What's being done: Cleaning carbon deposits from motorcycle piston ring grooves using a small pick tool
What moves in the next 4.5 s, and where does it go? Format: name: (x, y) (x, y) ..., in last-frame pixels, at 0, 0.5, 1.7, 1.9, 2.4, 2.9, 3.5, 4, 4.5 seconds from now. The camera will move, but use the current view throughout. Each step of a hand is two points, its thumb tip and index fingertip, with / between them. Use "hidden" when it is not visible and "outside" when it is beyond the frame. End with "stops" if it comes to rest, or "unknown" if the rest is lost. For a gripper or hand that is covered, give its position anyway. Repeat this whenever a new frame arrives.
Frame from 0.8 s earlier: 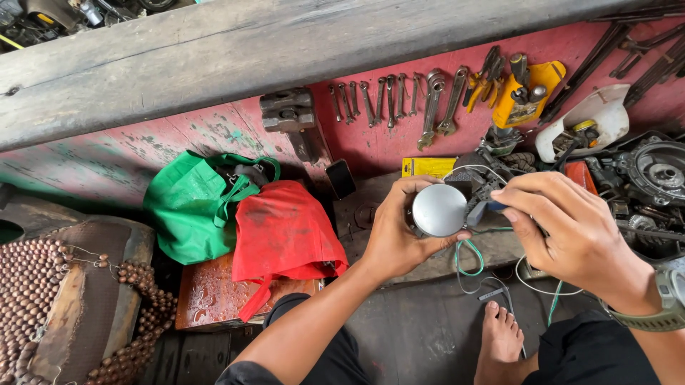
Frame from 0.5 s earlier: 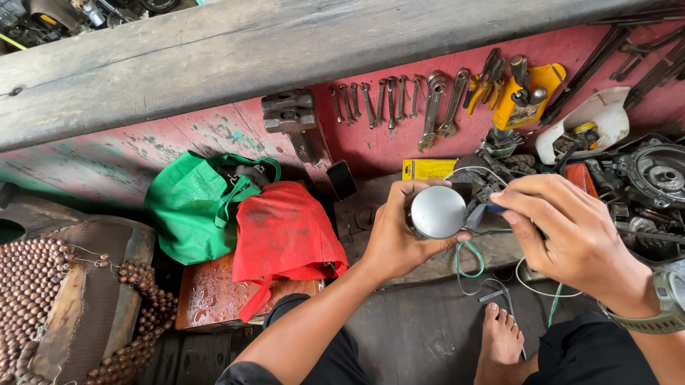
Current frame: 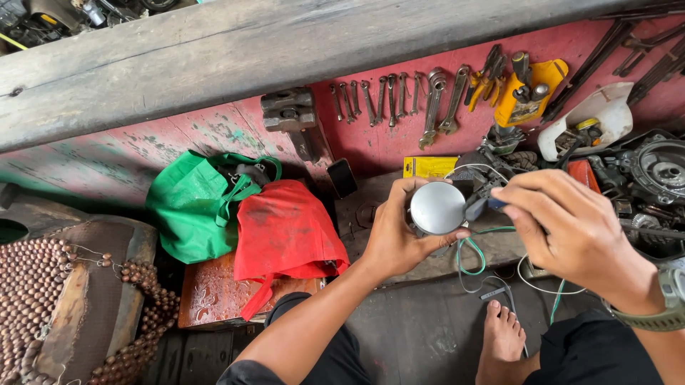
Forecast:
small blue-handled pick tool: (485, 205) (477, 207) (467, 227) (473, 214) (477, 198) (466, 229) (469, 226) (484, 201) (474, 207)
left hand: (462, 239)/(426, 188) (461, 237)/(436, 186) (453, 243)/(433, 191) (453, 244)/(431, 190) (453, 242)/(434, 194) (448, 247)/(438, 192) (449, 242)/(434, 188) (447, 245)/(439, 188) (457, 247)/(432, 191)
right hand: (510, 209)/(498, 197) (505, 211)/(491, 195) (507, 217)/(487, 203) (506, 212)/(490, 198) (509, 202)/(491, 190) (502, 215)/(484, 203) (502, 214)/(488, 200) (511, 203)/(498, 190) (502, 210)/(487, 196)

